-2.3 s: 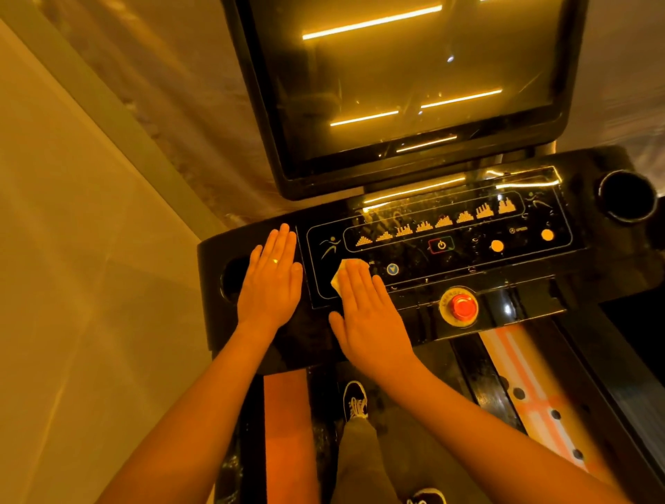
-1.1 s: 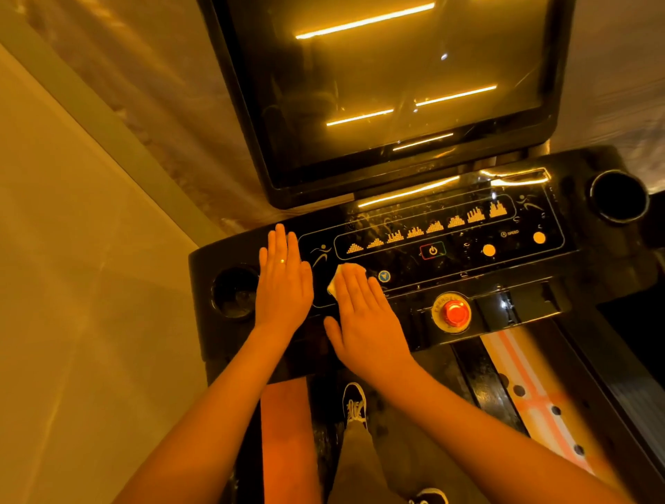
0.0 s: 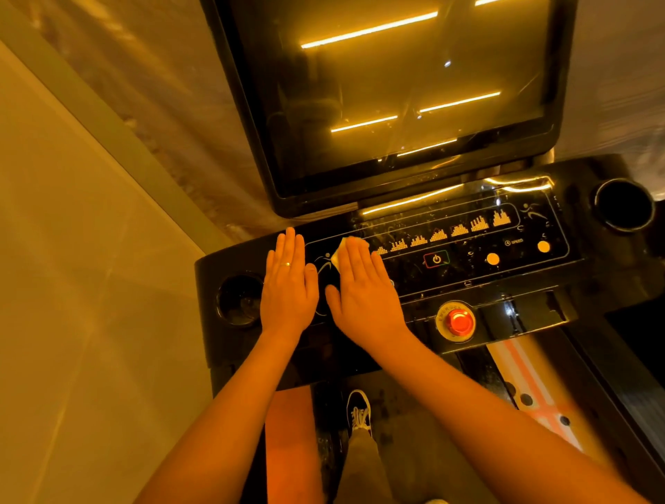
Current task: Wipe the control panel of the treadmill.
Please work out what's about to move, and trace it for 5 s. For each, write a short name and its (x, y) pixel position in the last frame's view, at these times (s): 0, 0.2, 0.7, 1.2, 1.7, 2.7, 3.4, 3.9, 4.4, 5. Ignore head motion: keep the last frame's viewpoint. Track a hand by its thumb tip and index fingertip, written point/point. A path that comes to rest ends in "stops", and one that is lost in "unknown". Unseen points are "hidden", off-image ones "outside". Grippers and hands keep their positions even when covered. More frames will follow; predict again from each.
small folded cleaning wipe: (343, 253) (349, 263) (362, 312) (350, 229) (359, 267) (355, 219) (375, 277) (380, 293) (369, 241) (384, 279)
left hand: (306, 262)/(294, 234) (306, 263)/(294, 234) (306, 262)/(294, 235) (306, 263)/(294, 235) (306, 263)/(293, 234) (318, 264)/(297, 234) (318, 264)/(298, 235) (329, 264)/(313, 233) stops
right hand: (332, 286)/(349, 246) (339, 299)/(355, 257) (350, 355)/(368, 309) (337, 263)/(357, 224) (346, 303)/(364, 261) (344, 248)/(363, 213) (360, 311)/(380, 269) (367, 329)/(383, 286) (360, 271)/(376, 235) (375, 309)/(390, 270)

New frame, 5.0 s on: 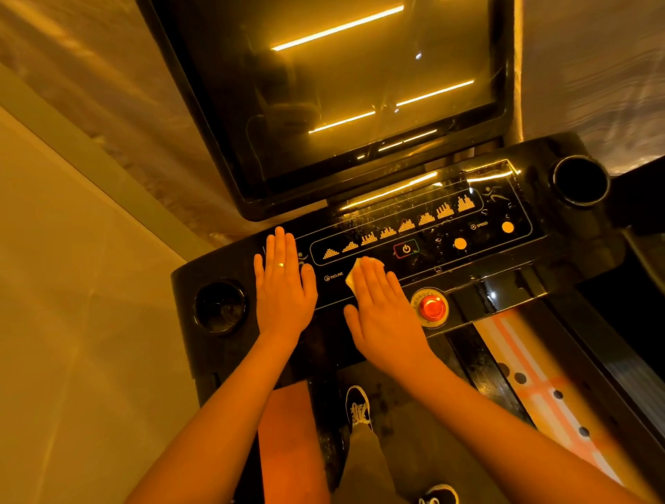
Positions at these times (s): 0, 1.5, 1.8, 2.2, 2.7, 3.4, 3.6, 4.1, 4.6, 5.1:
small folded cleaning wipe: (356, 272) (371, 275) (375, 287) (359, 235) (377, 264) (386, 275) (389, 285) (370, 217) (387, 263) (394, 273)
left hand: (302, 263)/(285, 234) (302, 263)/(285, 234) (311, 262)/(301, 234) (327, 255)/(313, 226) stops
right hand: (349, 303)/(362, 263) (357, 310)/(376, 266) (361, 324)/(379, 278) (348, 263)/(363, 226) (364, 301)/(379, 255) (366, 315)/(389, 264) (370, 325)/(392, 274) (354, 251)/(373, 208) (373, 296)/(390, 252) (376, 312)/(396, 263)

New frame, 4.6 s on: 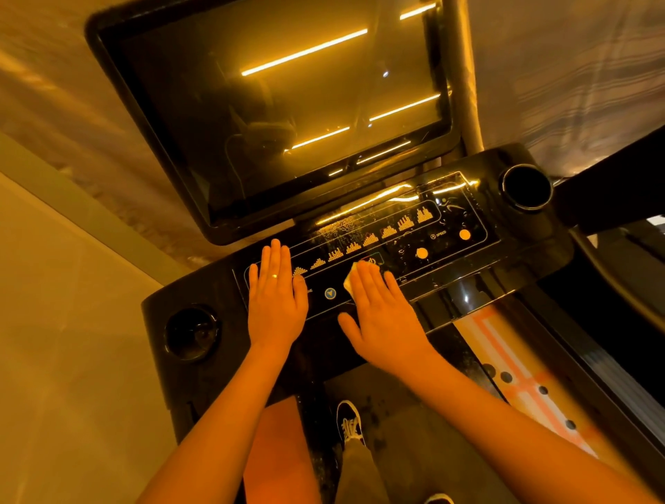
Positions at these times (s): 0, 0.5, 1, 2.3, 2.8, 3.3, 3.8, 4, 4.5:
small folded cleaning wipe: (353, 276) (360, 286) (336, 216) (361, 251) (347, 205) (367, 248) (381, 277) (363, 227) (379, 259)
left hand: (294, 275)/(281, 246) (295, 274)/(281, 247) (296, 276)/(282, 248) (319, 262)/(300, 238) stops
right hand: (341, 311)/(356, 266) (345, 326)/(362, 277) (320, 245)/(339, 207) (355, 297)/(352, 258) (333, 244)/(340, 211) (359, 296)/(359, 256) (371, 329)/(372, 284) (348, 266)/(354, 230) (371, 302)/(370, 264)

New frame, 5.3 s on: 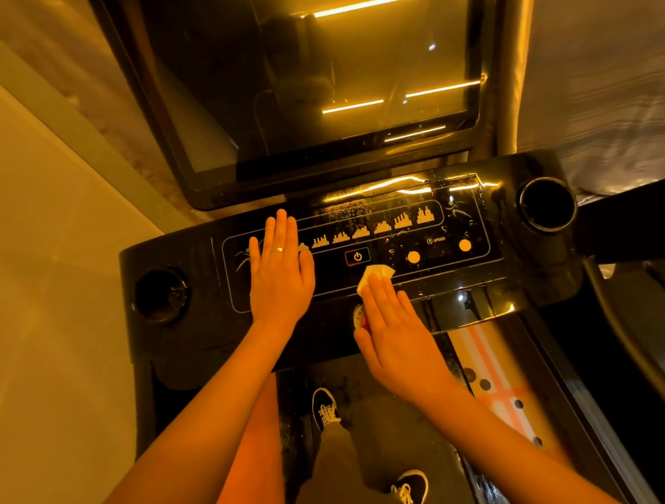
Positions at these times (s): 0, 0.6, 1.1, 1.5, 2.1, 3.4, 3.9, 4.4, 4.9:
small folded cleaning wipe: (375, 277) (370, 234) (380, 263) (381, 274) (374, 215) (378, 193) (388, 236) (397, 256) (394, 237)
left hand: (302, 248)/(287, 217) (302, 248)/(288, 217) (301, 248)/(287, 219) (330, 232)/(319, 201) (328, 234)/(318, 201) (333, 234)/(320, 202) (334, 234)/(321, 204) (340, 230)/(322, 199) (339, 231)/(321, 201)
right hand: (358, 324)/(365, 285) (357, 278)/(361, 246) (368, 306)/(370, 270) (369, 316)/(371, 282) (360, 255)/(364, 223) (364, 227)/(369, 197) (377, 269)/(379, 236) (387, 297)/(387, 261) (383, 277)/(383, 243)

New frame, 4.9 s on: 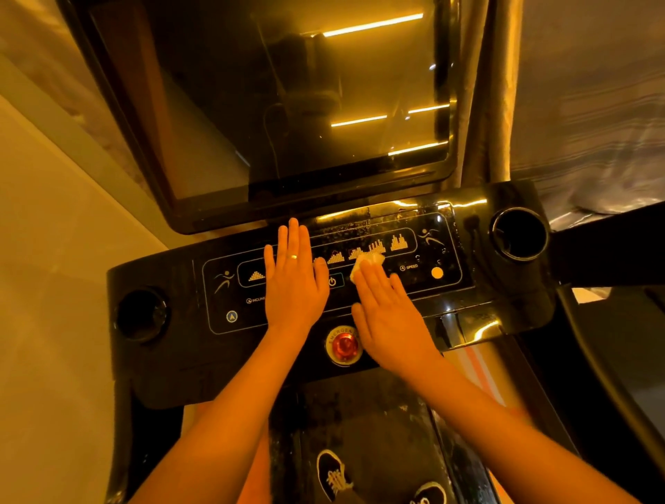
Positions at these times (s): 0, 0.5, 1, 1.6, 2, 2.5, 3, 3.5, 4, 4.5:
small folded cleaning wipe: (367, 264) (376, 253) (381, 271) (380, 262) (378, 247) (390, 279) (379, 211) (391, 256) (394, 283) (391, 268)
left hand: (315, 257)/(298, 227) (316, 257)/(299, 228) (316, 257)/(299, 228) (316, 257)/(298, 227) (314, 258)/(297, 228) (314, 258)/(298, 228) (341, 255)/(330, 225) stops
right hand: (355, 303)/(357, 269) (366, 295)/(366, 259) (371, 311)/(372, 274) (366, 306)/(373, 267) (362, 286)/(370, 251) (378, 322)/(383, 283) (365, 246)/(370, 216) (381, 293)/(384, 257) (391, 310)/(389, 301) (377, 303)/(385, 265)

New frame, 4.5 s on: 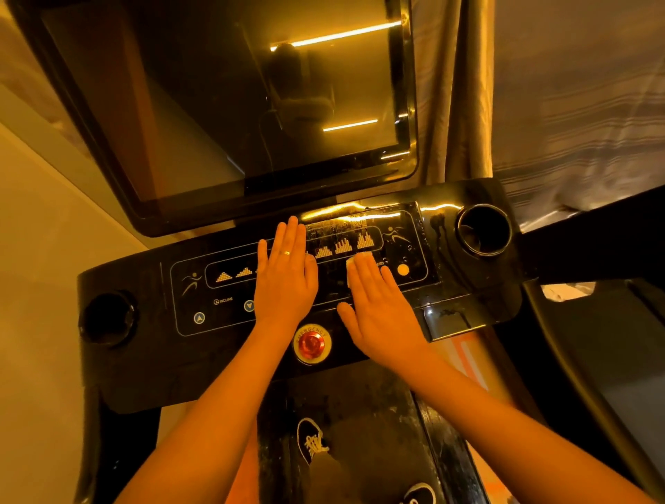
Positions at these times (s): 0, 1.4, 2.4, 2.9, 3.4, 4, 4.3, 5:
small folded cleaning wipe: (356, 266) (363, 226) (371, 247) (375, 233) (384, 254) (386, 256) (378, 203) (401, 278)
left hand: (306, 252)/(298, 224) (317, 251)/(307, 222) (328, 248)/(318, 217) (329, 247)/(319, 218) (330, 247)/(318, 218) (339, 246)/(326, 215) stops
right hand: (342, 301)/(352, 264) (352, 256)/(361, 223) (364, 278)/(369, 245) (368, 262)/(371, 231) (378, 283)/(382, 249) (381, 284)/(384, 250) (370, 228)/(375, 198) (392, 312)/(398, 273)

